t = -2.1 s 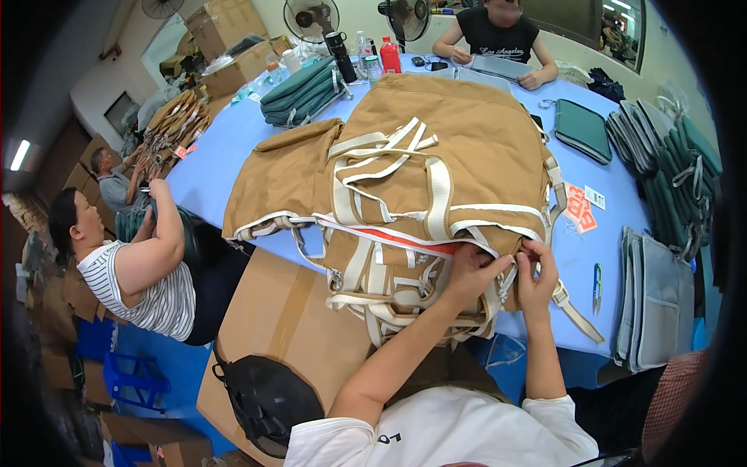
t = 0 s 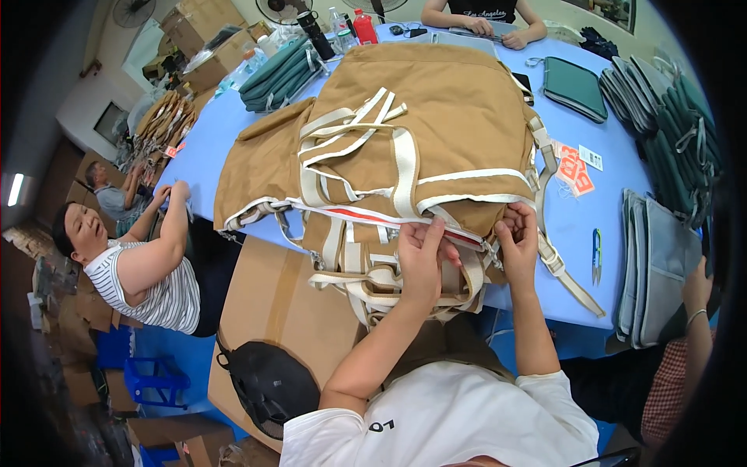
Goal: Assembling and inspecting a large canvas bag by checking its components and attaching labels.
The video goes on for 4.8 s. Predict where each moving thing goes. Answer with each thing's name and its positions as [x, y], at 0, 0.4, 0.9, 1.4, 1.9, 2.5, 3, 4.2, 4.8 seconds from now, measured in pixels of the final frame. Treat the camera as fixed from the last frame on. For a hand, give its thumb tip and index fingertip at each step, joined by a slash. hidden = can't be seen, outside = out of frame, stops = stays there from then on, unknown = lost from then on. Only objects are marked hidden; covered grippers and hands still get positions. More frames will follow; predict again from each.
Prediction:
large tan canvas bag with cream straps: [423, 140] [420, 144] [418, 146] [411, 139] [409, 142] [419, 142] [412, 143] [404, 145] [410, 149]
left hand: [436, 218]/[434, 227] [433, 222]/[432, 224] [422, 214]/[426, 219] [384, 210]/[408, 203] [403, 220]/[406, 230] [418, 222]/[418, 225] [412, 224]/[419, 222] [413, 237]/[423, 225] [426, 227]/[435, 220]
right hand: [497, 224]/[507, 207] [493, 227]/[502, 211] [446, 217]/[451, 216] [448, 196]/[451, 196] [450, 203]/[451, 199] [448, 206]/[450, 202] [446, 210]/[448, 206] [456, 204]/[455, 198] [472, 196]/[468, 190]

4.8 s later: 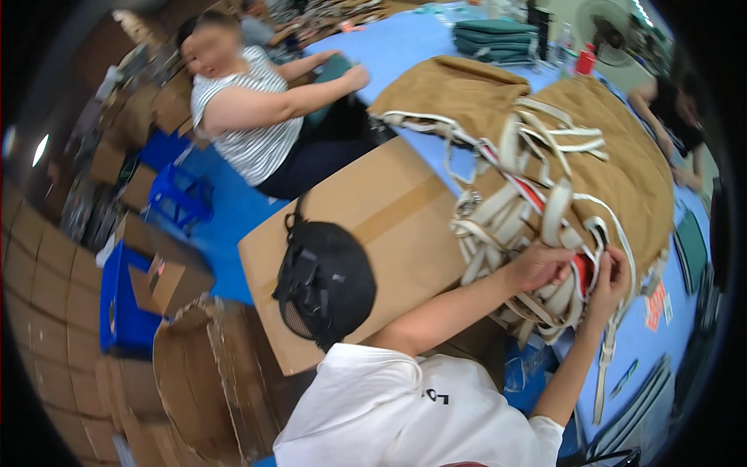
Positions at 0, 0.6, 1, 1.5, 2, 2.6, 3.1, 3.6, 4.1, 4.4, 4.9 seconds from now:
large tan canvas bag with cream straps: [595, 184] [584, 181] [594, 179] [606, 187] [620, 189] [612, 189] [607, 183] stops
blue and green thread snips: [622, 382] [622, 382] [622, 382] [622, 382] [622, 382] [627, 373] [627, 370] [656, 324] [616, 265] [613, 263] [610, 264]
left hand: [569, 249]/[577, 248] [571, 249]/[579, 251] [557, 247]/[567, 245] [548, 248]/[563, 247] [541, 238]/[557, 234] [547, 245]/[564, 242] [554, 222]/[573, 224] [559, 219]/[579, 223] [566, 222]/[575, 223] [568, 222]/[575, 225] [564, 225]/[575, 231]
right hand: [606, 254]/[606, 247] [608, 254]/[608, 249] [597, 251]/[597, 247] [594, 252]/[595, 247] [603, 261]/[604, 254] [624, 378]/[626, 366] [628, 378]/[633, 369] [645, 340]/[647, 332] [602, 274]/[617, 270] [600, 271]/[615, 270] [594, 271]/[610, 269]

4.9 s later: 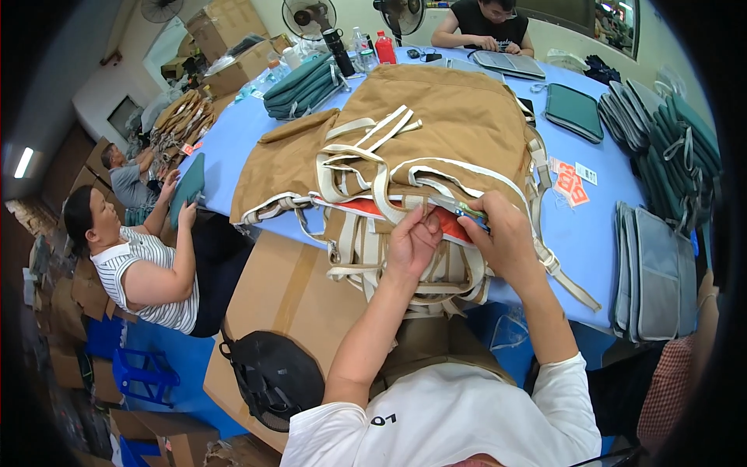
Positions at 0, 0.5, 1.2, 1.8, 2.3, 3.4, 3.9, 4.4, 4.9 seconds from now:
large tan canvas bag with cream straps: [427, 142] [438, 141] [449, 136] [442, 139] [431, 134] [414, 138] [418, 134] [447, 122] [462, 126]
blue and green thread snips: [462, 210] [516, 190] [531, 206] [559, 227] hidden [583, 254] stops
left hand: [416, 208]/[429, 204] [411, 203]/[426, 192] [441, 212]/[445, 200] [445, 232]/[448, 225] [448, 234]/[417, 201] [325, 165]/[328, 179] [316, 159]/[323, 169] [478, 134]/[474, 126] [487, 145]/[484, 136]
right hand: [466, 222]/[480, 208] [510, 196]/[510, 194] [521, 212]/[514, 218] [556, 238]/[562, 228] [571, 236]/[575, 219] [468, 153]/[461, 147] [471, 157]/[463, 150] [486, 166]/[481, 156] [485, 171]/[480, 161]

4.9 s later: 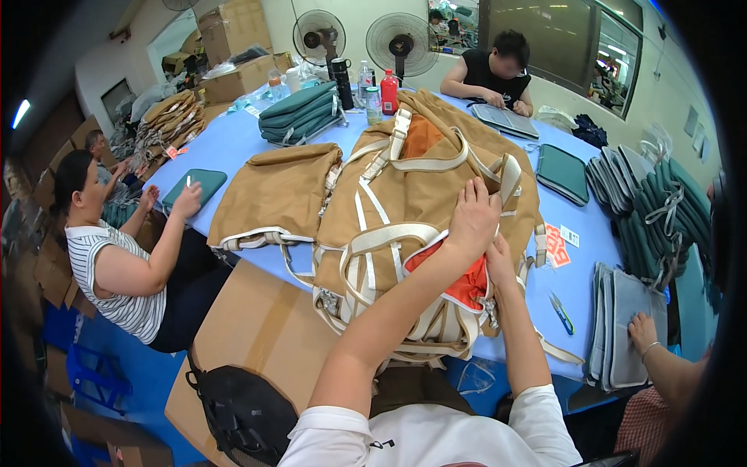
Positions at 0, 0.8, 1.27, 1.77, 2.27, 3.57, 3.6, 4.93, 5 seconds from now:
large tan canvas bag with cream straps: [465, 187] [464, 204] [473, 209] [471, 205] [467, 205] [477, 214] [475, 214] [437, 205] [442, 202]
left hand: [487, 209]/[486, 199] [434, 285]/[423, 281] [486, 279]/[484, 286] [483, 282]/[483, 273] [476, 268]/[484, 267] [479, 299]/[481, 286] [479, 297]/[480, 286] [344, 250]/[334, 230] [360, 236]/[347, 217]
right hand: [480, 233]/[476, 221] [451, 240]/[449, 223] [497, 295]/[504, 288] [495, 281]/[501, 279] [491, 277]/[497, 277] [500, 286]/[515, 270] [500, 286]/[514, 271] [547, 281]/[547, 264] [544, 282]/[544, 266]

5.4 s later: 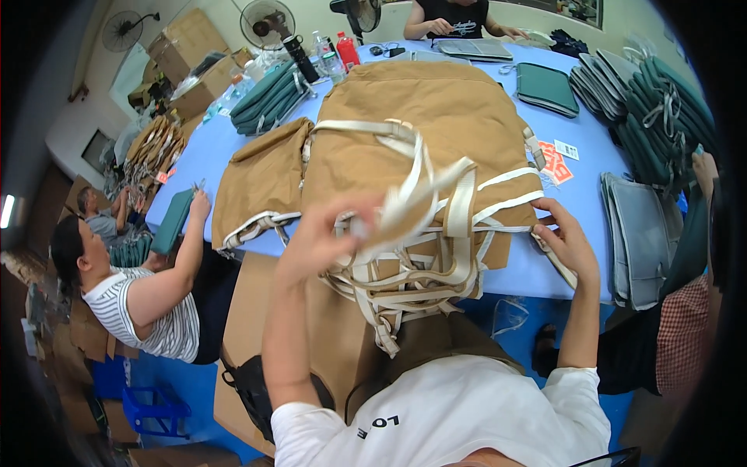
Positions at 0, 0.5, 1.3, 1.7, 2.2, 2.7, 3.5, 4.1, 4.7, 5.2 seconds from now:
large tan canvas bag with cream straps: [423, 140] [422, 144] [408, 162] [385, 169] [421, 145] [413, 154] [416, 142] [424, 151] [424, 166] [432, 162]
left hand: [363, 242]/[374, 213] [415, 179]/[411, 153] [305, 275]/[291, 257] [276, 278]/[258, 246] [412, 319]/[430, 281] [374, 157]/[356, 138] [384, 169]/[368, 145] [404, 243]/[404, 228] [356, 250]/[399, 238] [386, 266]/[409, 253]
right hand: [542, 222]/[538, 205] [462, 214]/[462, 188] [362, 239]/[342, 213] [378, 161]/[370, 151] [431, 50]/[417, 41] [396, 75]/[385, 62] [401, 61]/[393, 50] [361, 152]/[351, 115] [416, 316]/[389, 280] [426, 286]/[431, 240]

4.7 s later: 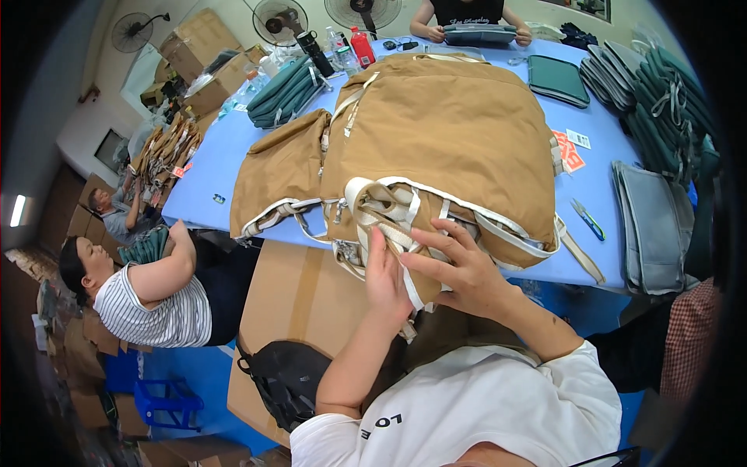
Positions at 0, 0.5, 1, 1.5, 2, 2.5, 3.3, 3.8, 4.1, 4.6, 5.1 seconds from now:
large tan canvas bag with cream straps: [441, 149] [448, 146] [449, 146] [450, 142] [456, 135] [456, 130] [465, 130] [471, 142] [485, 144] [499, 133] [502, 128]
left hand: [377, 230]/[418, 219] [405, 247]/[428, 236] [408, 279]/[418, 250] [422, 205]/[424, 196] [441, 159]/[437, 155] [442, 189]/[433, 168] [413, 185]/[418, 175] [405, 193]/[404, 176] [501, 210]/[508, 193] [487, 152]/[482, 152] [482, 122]/[478, 126]
right hand: [434, 297]/[409, 257] [445, 263]/[449, 217] [457, 272]/[435, 258] [469, 268]/[454, 244] [450, 173]/[445, 151] [458, 177]/[455, 150] [437, 201]/[435, 184] [526, 274]/[553, 232] [531, 251]/[563, 220] [540, 251]/[549, 240] [481, 282]/[485, 261]

